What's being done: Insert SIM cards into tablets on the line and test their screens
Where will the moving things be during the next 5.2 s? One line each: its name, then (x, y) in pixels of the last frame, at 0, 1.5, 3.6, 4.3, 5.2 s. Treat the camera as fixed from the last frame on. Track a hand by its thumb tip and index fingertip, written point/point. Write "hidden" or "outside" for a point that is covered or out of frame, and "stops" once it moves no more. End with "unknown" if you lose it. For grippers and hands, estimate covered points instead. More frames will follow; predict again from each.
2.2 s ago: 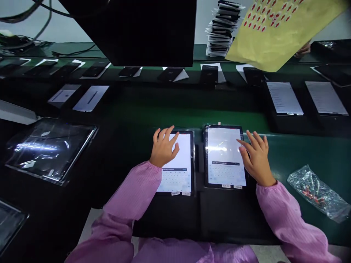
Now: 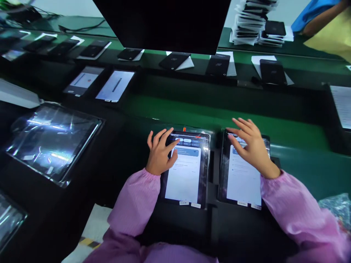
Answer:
black foam tray: (214, 206) (214, 206) (223, 132) (229, 109) (265, 116)
black foam tray: (98, 86) (98, 86) (98, 86) (130, 92) (213, 118)
tablet with protective film: (185, 169) (185, 169) (200, 109) (210, 87) (246, 97)
tablet with protective film: (244, 171) (244, 171) (249, 111) (255, 89) (278, 92)
tablet with protective film: (83, 81) (83, 81) (83, 81) (97, 82) (179, 98)
tablet with protective film: (115, 85) (115, 85) (115, 85) (150, 90) (234, 117)
metal SIM ejector pin: hidden hidden (275, 165) (267, 140) hidden
left hand: (175, 150)/(179, 141) (223, 209)/(227, 176) (201, 150)/(189, 147) (172, 111)/(165, 109) (209, 123)/(206, 124)
right hand: (227, 136)/(224, 131) (298, 169)/(306, 170) (282, 164)/(275, 166) (273, 141)/(268, 140) (273, 129)/(269, 131)

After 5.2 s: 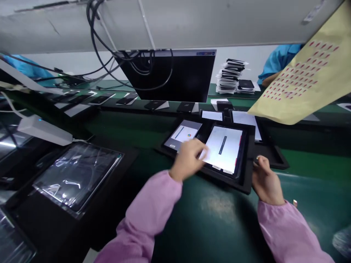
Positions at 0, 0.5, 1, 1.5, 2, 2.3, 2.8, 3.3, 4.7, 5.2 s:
black foam tray: (207, 150) (214, 160) (225, 249) stops
tablet with protective film: (182, 136) (190, 144) (190, 231) (190, 231) (190, 231) (190, 231) (190, 231) (190, 231) (190, 231) (189, 237)
tablet with protective film: (223, 148) (239, 161) (259, 246) stops
metal SIM ejector pin: hidden hidden hidden (256, 217) (270, 233) (279, 243) (276, 252) (285, 235) (263, 211) (219, 188)
left hand: (206, 153)/(204, 154) (171, 130)/(171, 143) (169, 217)/(162, 206) (190, 190)/(189, 184) (188, 186)/(190, 185) (200, 226)/(211, 214) (200, 245)/(211, 230) (179, 243)/(184, 235) (185, 194)/(189, 182) (183, 189)/(183, 190)
right hand: (256, 157)/(256, 158) (277, 175)/(278, 177) unknown

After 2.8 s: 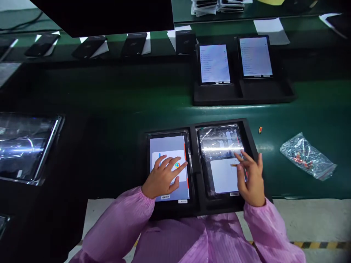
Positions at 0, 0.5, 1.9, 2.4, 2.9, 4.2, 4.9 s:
tablet with protective film: (169, 168) (169, 168) (169, 168) (169, 173) (154, 187) (149, 190) (147, 193)
metal SIM ejector pin: (234, 165) (244, 153) (230, 140) (186, 129) (169, 153) hidden hidden
small orange SIM card: (261, 129) (261, 129) (261, 129) (261, 129) hidden (178, 145) hidden
left hand: (177, 175)/(186, 164) (158, 178)/(162, 173) (158, 143)/(162, 133) (157, 140)/(159, 141) (119, 165)/(141, 170) (121, 155)/(122, 155) (111, 162)/(103, 164)
right hand: (237, 169)/(234, 167) (248, 156)/(249, 156) (233, 141)/(234, 142) (191, 130)/(191, 131) (176, 160)/(172, 157) (123, 156)/(138, 157) (120, 166)/(126, 177)

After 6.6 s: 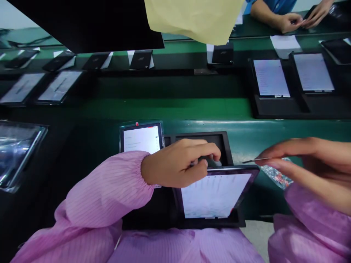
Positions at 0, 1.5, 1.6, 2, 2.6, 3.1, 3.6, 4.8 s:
tablet with protective film: (143, 146) (143, 146) (143, 146) (143, 146) (143, 146) (141, 161) (142, 160) (144, 160)
tablet with protective film: (214, 193) (216, 210) (215, 209) (215, 207) (200, 156) stops
left hand: (203, 163)/(216, 168) (211, 200)/(194, 196) (208, 199)/(191, 196) (210, 199)/(191, 188) (164, 114)/(163, 104) (136, 193)/(123, 170) (133, 192)/(122, 172) (187, 187)/(173, 159)

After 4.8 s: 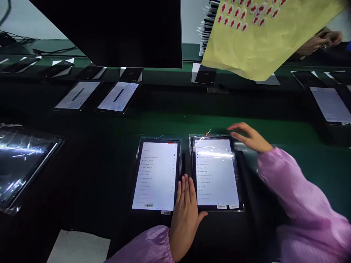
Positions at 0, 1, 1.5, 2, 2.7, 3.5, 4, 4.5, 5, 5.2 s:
black foam tray: (189, 216) (189, 216) (189, 216) (185, 202) (207, 124) (204, 135) stops
flat black foam tray: (98, 98) (98, 98) (105, 98) (103, 95) (116, 96) (184, 205) stops
tablet with protective film: (157, 175) (157, 175) (157, 175) (156, 166) (164, 148) (177, 118) stops
tablet with protective film: (216, 173) (216, 173) (216, 173) (213, 167) (214, 100) (223, 118) stops
black tablet: (77, 95) (77, 95) (83, 95) (80, 90) (70, 66) (145, 205) stops
tablet with protective film: (118, 96) (118, 96) (126, 95) (128, 90) (155, 96) (222, 205) stops
left hand: (201, 210)/(193, 180) (153, 157)/(140, 141) (106, 100)/(114, 101) (97, 99)/(109, 91) (98, 101)/(115, 97) outside (127, 233)/(134, 217) (133, 218)/(127, 199) (110, 228)/(117, 206) (94, 235)/(108, 212)
right hand: (229, 139)/(230, 135) (205, 137)/(209, 136) unknown

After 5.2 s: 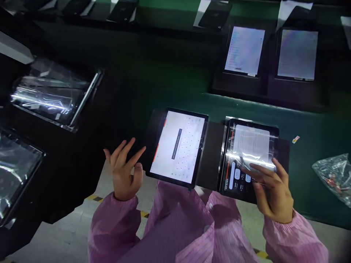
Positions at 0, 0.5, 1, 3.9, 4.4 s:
flat black foam tray: (212, 155) (212, 155) (212, 155) (197, 136) (204, 142)
black tablet: (179, 147) (179, 147) (179, 147) (222, 109) (241, 129)
tablet with protective film: (250, 161) (250, 161) (250, 161) (176, 157) (174, 157)
left hand: (140, 161)/(149, 148) (138, 169)/(145, 155) (153, 180)/(161, 169) (208, 51)/(203, 78) (146, 136)/(129, 131)
right hand: (254, 183)/(253, 184) (250, 201)/(245, 202) (247, 199)/(245, 202) (206, 206)/(203, 201) (285, 122)/(289, 129)

